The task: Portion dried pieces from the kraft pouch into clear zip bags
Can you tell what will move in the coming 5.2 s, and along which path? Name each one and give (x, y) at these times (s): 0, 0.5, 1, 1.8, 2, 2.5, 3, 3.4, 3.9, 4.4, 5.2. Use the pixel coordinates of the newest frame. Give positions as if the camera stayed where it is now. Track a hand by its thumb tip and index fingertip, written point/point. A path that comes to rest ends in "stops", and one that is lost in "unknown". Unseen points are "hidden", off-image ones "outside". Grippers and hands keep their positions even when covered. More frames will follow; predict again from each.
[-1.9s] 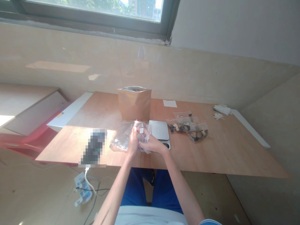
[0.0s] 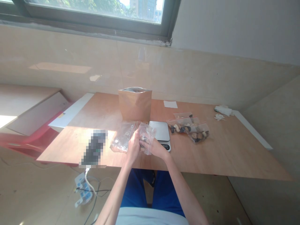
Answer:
clear zip bag: (146, 137) (138, 136) (132, 135) (131, 134) (131, 135) (130, 134) (130, 136) stops
handful of dried pieces: (145, 139) (148, 135) (154, 132) (151, 127) (149, 103) (134, 90) hidden hidden hidden hidden hidden
left hand: (137, 132)/(141, 127) (130, 132)/(136, 130) (126, 131)/(128, 130) (133, 139)/(135, 131) (134, 139)/(135, 131) (134, 138)/(135, 131) (132, 138)/(135, 133) (133, 139)/(135, 133) (133, 139)/(135, 133) (129, 138)/(132, 134) (136, 140)/(138, 138)
right hand: (139, 141)/(136, 134) (143, 136)/(141, 134) (153, 130)/(151, 128) (150, 124)/(149, 122) (148, 100)/(148, 99) (136, 88)/(131, 90) (132, 95)/(130, 94) (151, 98)/(146, 96) (179, 129)/(184, 124) (182, 132)/(184, 128) (179, 125)/(178, 125)

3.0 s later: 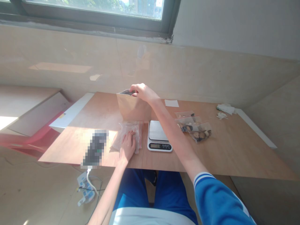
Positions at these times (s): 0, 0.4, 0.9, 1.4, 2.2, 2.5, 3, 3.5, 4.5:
clear zip bag with dried pieces: (185, 127) (185, 127) (181, 127) (183, 128) (182, 131) (185, 126) (151, 150) (153, 145) (148, 142)
left hand: (133, 138)/(136, 133) (134, 139)/(136, 133) (134, 139)/(136, 133) (130, 138)/(133, 134) (137, 140)/(139, 138) (153, 141)/(156, 141) (151, 137)/(147, 144) (146, 139)/(144, 147) (137, 137)/(142, 131)
right hand: (132, 94)/(130, 93) (152, 97)/(146, 95) (181, 129)/(185, 123) (183, 132)/(186, 127) (181, 124)/(180, 124) (184, 124)/(183, 126) (152, 143)/(147, 147) (163, 136)/(162, 139) (145, 139)/(140, 131)

